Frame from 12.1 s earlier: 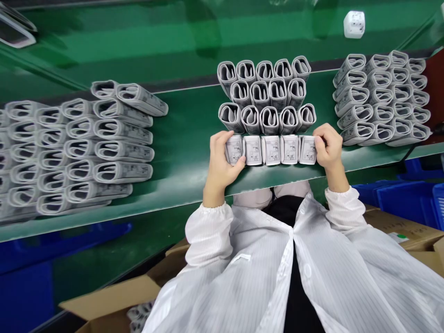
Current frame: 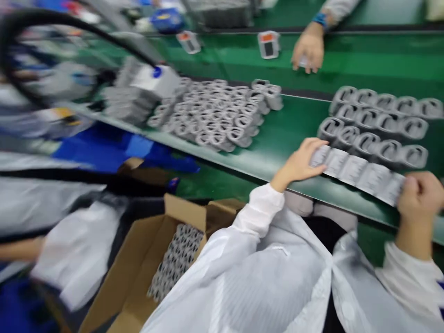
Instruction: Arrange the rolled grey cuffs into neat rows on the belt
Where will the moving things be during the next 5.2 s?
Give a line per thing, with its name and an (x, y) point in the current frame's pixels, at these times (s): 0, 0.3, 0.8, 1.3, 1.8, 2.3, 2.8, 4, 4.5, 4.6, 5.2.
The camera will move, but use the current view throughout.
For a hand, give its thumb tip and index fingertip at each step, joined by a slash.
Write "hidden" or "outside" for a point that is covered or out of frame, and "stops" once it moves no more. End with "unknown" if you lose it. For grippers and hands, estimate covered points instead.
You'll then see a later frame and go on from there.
left hand: (328, 168)/(329, 143) (325, 177)/(324, 140) (324, 179)/(319, 143) (319, 179)/(321, 143) (318, 177)/(321, 143) (318, 176)/(320, 142) (318, 175)/(321, 142) (317, 176)/(321, 143) (323, 173)/(319, 145) (322, 173)/(319, 144) (317, 176)/(321, 143)

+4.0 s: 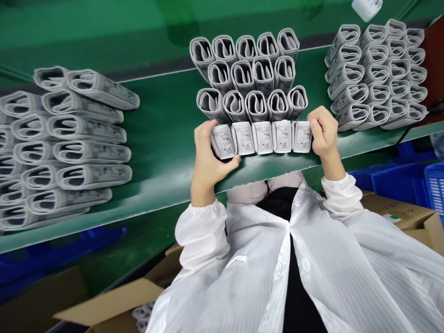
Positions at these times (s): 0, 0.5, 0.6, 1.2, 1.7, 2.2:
right hand: (313, 123)/(307, 128) (314, 123)/(306, 128) (315, 123)/(307, 128) (315, 121)/(305, 127) (310, 121)/(297, 121) (316, 120)/(302, 125)

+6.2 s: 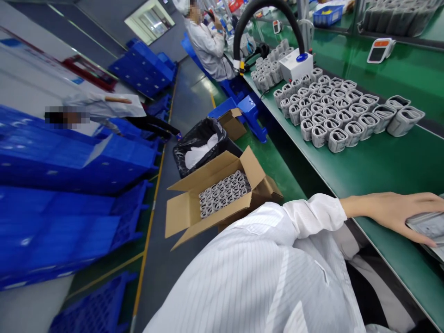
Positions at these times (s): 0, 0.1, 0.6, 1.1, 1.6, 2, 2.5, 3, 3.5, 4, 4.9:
row of rolled grey cuffs: (430, 228) (429, 228) (424, 227) outside outside outside outside outside outside outside outside

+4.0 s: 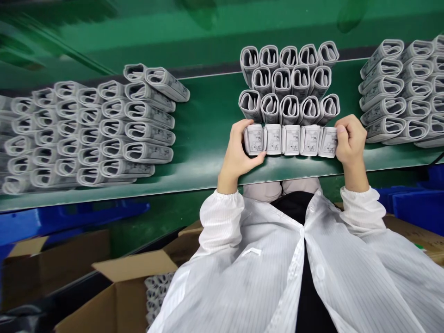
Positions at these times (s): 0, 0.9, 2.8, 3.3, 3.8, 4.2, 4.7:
rolled grey cuff: (291, 140) (291, 142) (299, 173) (187, 156) (184, 111) (178, 107) (178, 107)
left hand: (268, 157)/(251, 122) (268, 158)/(252, 127) (312, 184)/(312, 167) (204, 154)/(181, 134) (205, 112)/(176, 94) (279, 157)/(260, 122) (264, 146)/(260, 130)
right hand: (340, 126)/(335, 134) (317, 137)/(317, 126) unknown

